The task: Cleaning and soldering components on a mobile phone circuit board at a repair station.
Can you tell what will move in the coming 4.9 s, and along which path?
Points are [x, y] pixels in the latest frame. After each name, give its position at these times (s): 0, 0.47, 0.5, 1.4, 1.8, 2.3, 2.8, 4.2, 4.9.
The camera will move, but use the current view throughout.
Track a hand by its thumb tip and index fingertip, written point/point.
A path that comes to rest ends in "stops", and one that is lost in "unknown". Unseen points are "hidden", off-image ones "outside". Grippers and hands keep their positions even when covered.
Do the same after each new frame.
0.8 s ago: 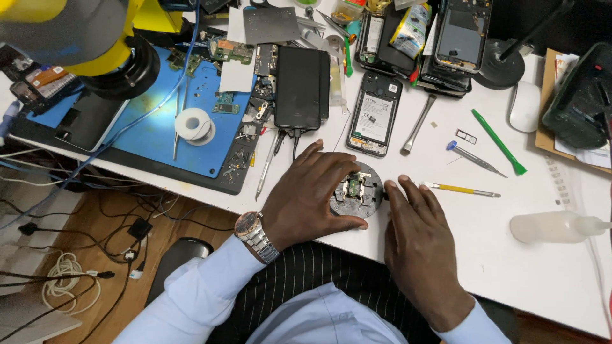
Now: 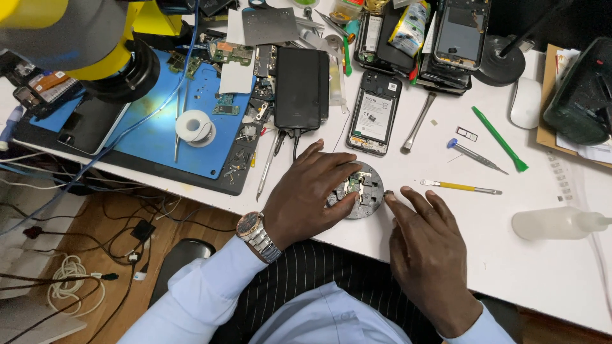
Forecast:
right hand: [404, 222]/[388, 202] [395, 218]/[387, 192] [397, 219]/[385, 195] [396, 207]/[387, 190] [387, 203]/[387, 188] [388, 204]/[389, 190] [390, 203]/[387, 190] [386, 202]/[388, 191] [385, 201]/[387, 193]

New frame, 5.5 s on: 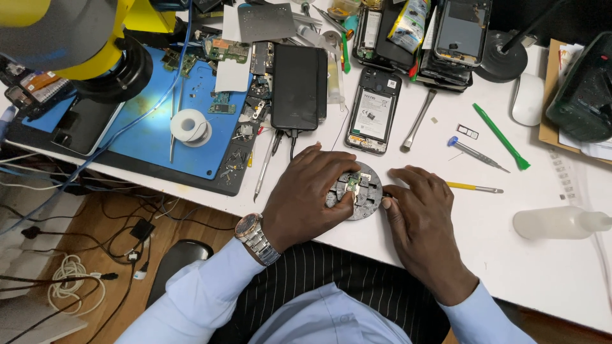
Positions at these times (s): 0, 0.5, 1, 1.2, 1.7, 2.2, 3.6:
left hand: [351, 194]/[359, 167] [351, 195]/[361, 167] [353, 195]/[360, 166] [350, 191]/[358, 167] [350, 192]/[357, 166] [351, 192]/[358, 165] [348, 228]/[358, 148]

